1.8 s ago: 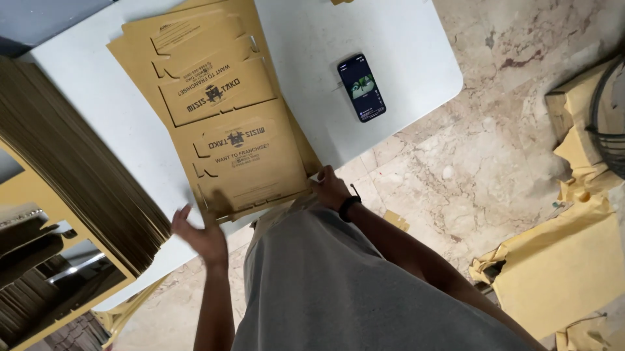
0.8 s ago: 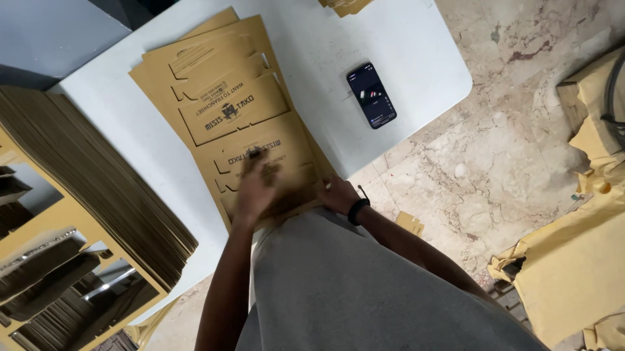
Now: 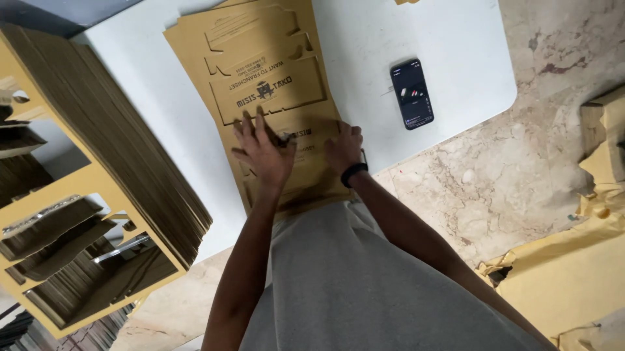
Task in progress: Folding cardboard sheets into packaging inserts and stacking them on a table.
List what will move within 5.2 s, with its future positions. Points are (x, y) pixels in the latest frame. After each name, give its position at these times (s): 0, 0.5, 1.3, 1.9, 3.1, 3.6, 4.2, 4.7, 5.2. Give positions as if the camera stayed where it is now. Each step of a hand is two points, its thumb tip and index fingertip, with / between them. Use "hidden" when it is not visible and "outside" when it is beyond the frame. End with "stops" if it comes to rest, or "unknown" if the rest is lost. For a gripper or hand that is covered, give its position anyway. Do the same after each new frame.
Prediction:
left hand: (293, 140)/(257, 112) (311, 132)/(259, 106) (314, 128)/(257, 105) (326, 145)/(273, 110) (314, 134)/(267, 114) (304, 135)/(267, 114) (303, 144)/(310, 124) (320, 171)/(307, 127) (322, 167)/(309, 132)
right hand: (329, 143)/(339, 125) (331, 133)/(334, 133) (315, 124)/(323, 116) (333, 150)/(335, 144) (323, 155)/(339, 161) (316, 162)/(328, 149) (327, 142)/(328, 149) (327, 143)/(332, 152) (307, 132)/(323, 133)

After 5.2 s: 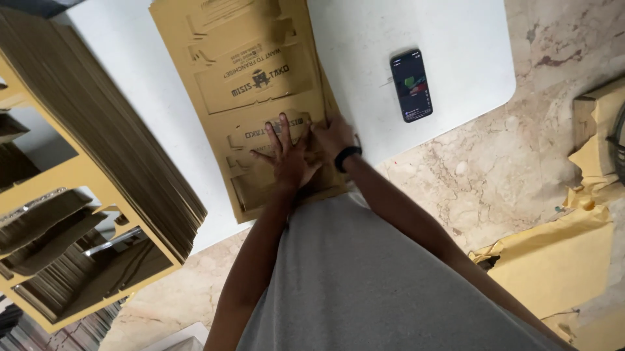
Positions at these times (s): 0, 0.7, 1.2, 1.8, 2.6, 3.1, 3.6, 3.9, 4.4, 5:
die-cut cardboard frame sheets: (266, 104) (267, 105) (269, 105) (272, 103) (308, 112) (336, 151) (338, 140) (298, 147) (84, 293) outside
left hand: (321, 158)/(309, 122) (305, 164)/(312, 120) (292, 157)/(285, 154) (238, 135)/(218, 105) (268, 157)/(258, 118) (294, 206)/(264, 182) (286, 210)/(235, 178) (242, 218)/(192, 175) outside outside
right hand: (307, 123)/(323, 123) (311, 124)/(313, 132) (323, 105)/(316, 122) (337, 114)/(335, 124) (374, 115)/(374, 91) (374, 143)/(387, 109) (409, 115)/(413, 65) (380, 127)/(386, 87) (271, 223)/(234, 237) (66, 293)/outside

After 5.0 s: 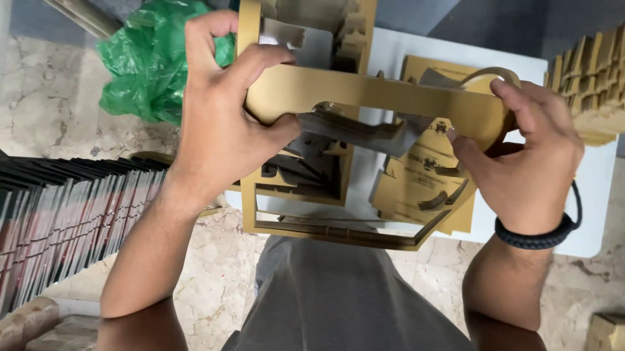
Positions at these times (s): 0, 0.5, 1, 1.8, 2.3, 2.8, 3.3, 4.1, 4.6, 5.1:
die-cut cardboard frame sheets: (376, 95) (318, 69) (303, 40) (304, 91) (300, 86) stops
printed cardboard box blanks: (422, 180) (422, 180) (422, 180) (422, 180) (422, 180) (424, 189) (437, 200) outside (622, 203) outside
left hand: (283, 111)/(286, 62) (239, 89)/(237, 42) (233, 57)/(235, 13) (257, 102)/(255, 79) (304, 109)/(269, 45) (390, 192)/(377, 182) (429, 202)/(414, 197) outside/(618, 161) outside outside
right hand: (461, 133)/(496, 85) (396, 106)/(421, 60) (373, 81)/(396, 33) (338, 113)/(352, 92) (404, 136)/(421, 124) (439, 223)/(453, 223) (448, 225)/(454, 218) outside outside outside

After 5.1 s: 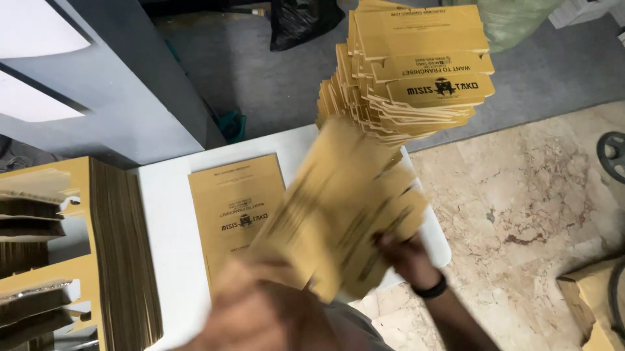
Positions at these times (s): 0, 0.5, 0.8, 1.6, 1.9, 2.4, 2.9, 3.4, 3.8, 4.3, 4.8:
printed cardboard box blanks: (337, 210) (443, 62) (459, 100) hidden hidden hidden hidden hidden hidden hidden hidden
black smartphone: (364, 242) (364, 242) (364, 242) (341, 215) (324, 192) stops
left hand: (265, 304)/(262, 301) (221, 292)/(224, 295) (229, 297)/(222, 286) (226, 323)/(206, 317) (221, 323)/(207, 318) (218, 321)/(210, 316) (214, 322)/(208, 319) (215, 323)/(210, 318) (215, 320)/(210, 317) (197, 306)/(201, 302) (112, 307)/(141, 284)
right hand: (391, 239)/(390, 225) (500, 83)/(465, 90) (384, 225)/(398, 215) (335, 236)/(355, 220) (321, 213)/(338, 196) (326, 226)/(333, 207) (310, 290)/(310, 277) (301, 293)/(309, 282) (300, 294)/(310, 283) (315, 285)/(313, 264) (295, 226)/(295, 218)

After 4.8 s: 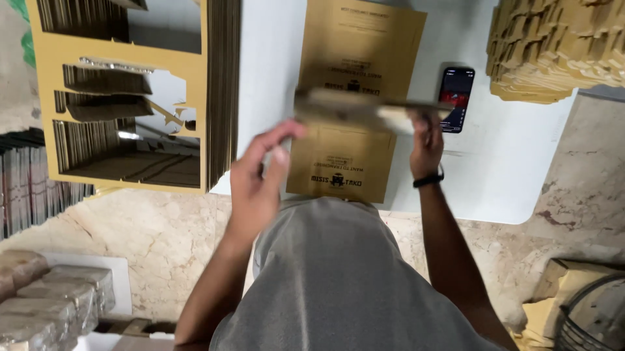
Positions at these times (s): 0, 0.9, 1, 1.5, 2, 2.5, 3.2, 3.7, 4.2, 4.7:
printed rectangular cardboard sheets: (366, 109) (360, 110) (368, 109) (366, 91) (352, 112) (351, 110) (352, 111) (351, 110) (348, 110) (345, 115)
left hand: (282, 154)/(302, 136) (273, 106)/(270, 87) (276, 111)/(270, 93) (293, 76)/(294, 78) (300, 179)/(289, 161) (301, 209)/(294, 174) (303, 176)/(299, 170) (308, 161)/(299, 158) (306, 160)/(297, 143) (303, 158)/(298, 156)
right hand: (421, 124)/(423, 113) (412, 116)/(413, 123) (413, 124)/(412, 127) (422, 111)/(418, 115) (390, 191)/(400, 171) (369, 212)/(373, 188) (299, 150)/(312, 168) (307, 153)/(313, 169) (301, 165)/(315, 179) (308, 170)/(315, 179)

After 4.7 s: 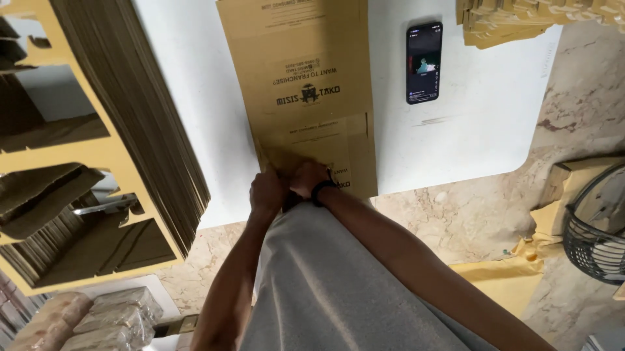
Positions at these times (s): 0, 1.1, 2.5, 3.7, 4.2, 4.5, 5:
left hand: (277, 180)/(272, 176) (288, 186)/(279, 191) (278, 178)/(268, 177) (282, 177)/(273, 183) (285, 170)/(277, 182) (290, 167)/(274, 169) (302, 174)/(291, 180)
right hand: (287, 183)/(298, 189) (293, 191)/(298, 188) (285, 180)/(296, 194) (289, 178)/(294, 186) (291, 178)/(293, 180) (292, 173)/(292, 178) (292, 167)/(294, 177)

